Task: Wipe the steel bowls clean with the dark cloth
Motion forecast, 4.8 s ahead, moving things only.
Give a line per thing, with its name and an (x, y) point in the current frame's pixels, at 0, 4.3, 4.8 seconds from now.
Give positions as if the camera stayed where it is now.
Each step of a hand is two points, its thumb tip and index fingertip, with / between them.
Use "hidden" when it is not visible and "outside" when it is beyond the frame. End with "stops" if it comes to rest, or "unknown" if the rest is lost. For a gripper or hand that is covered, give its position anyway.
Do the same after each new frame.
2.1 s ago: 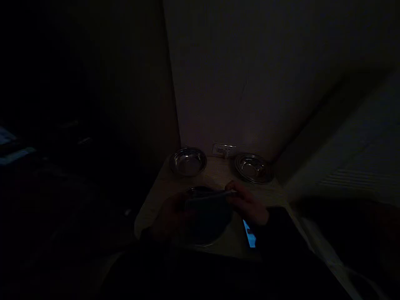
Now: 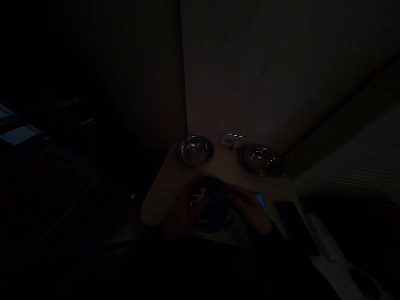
dark blue cloth: (216, 203) (199, 214) (208, 198)
steel bowl: (207, 208) (208, 199) (209, 203)
left hand: (208, 196)/(200, 181) (184, 191)/(188, 184) (187, 204)/(186, 193)
right hand: (226, 193)/(222, 183) (200, 232)/(187, 225) (209, 195)/(201, 182)

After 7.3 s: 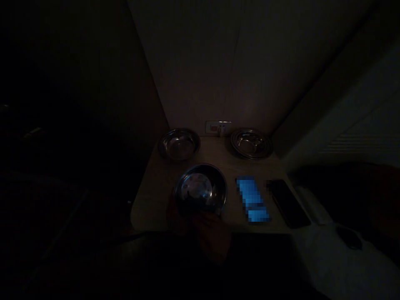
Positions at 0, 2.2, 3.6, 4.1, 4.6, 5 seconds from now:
dark blue cloth: (193, 213) (189, 177) (205, 206) (202, 187) (192, 209) (204, 188)
steel bowl: (200, 193) (208, 202) (198, 195) (199, 194) (201, 198) (203, 203)
left hand: (176, 198)/(177, 193) (180, 195)/(184, 189) (171, 188)/(178, 182) (172, 186)/(178, 182) unknown
right hand: (198, 228)/(189, 216) (190, 188)/(180, 177) (207, 226)/(200, 224) (205, 186)/(199, 186) (199, 217)/(190, 211) (206, 190)/(201, 190)

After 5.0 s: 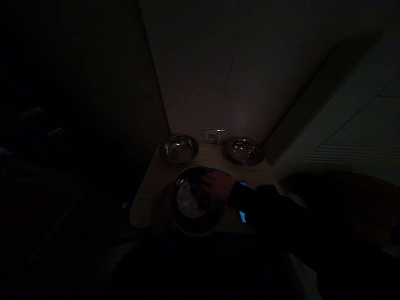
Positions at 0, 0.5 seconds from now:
dark blue cloth: (201, 188) (189, 192)
steel bowl: (199, 201) (204, 195)
right hand: (202, 190)/(198, 191) (186, 191)/(181, 183)

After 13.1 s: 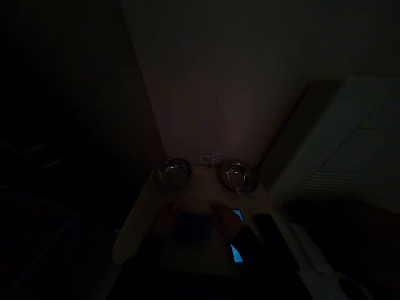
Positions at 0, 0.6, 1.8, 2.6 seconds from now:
dark blue cloth: (194, 227) (189, 220) (194, 232) (197, 237)
left hand: (183, 207)/(176, 203) (175, 214)/(173, 211) (186, 228)/(184, 218) (184, 228)/(186, 219)
right hand: (211, 219)/(209, 208) (200, 213)/(202, 210) (200, 213)/(201, 214) (209, 235)/(205, 226)

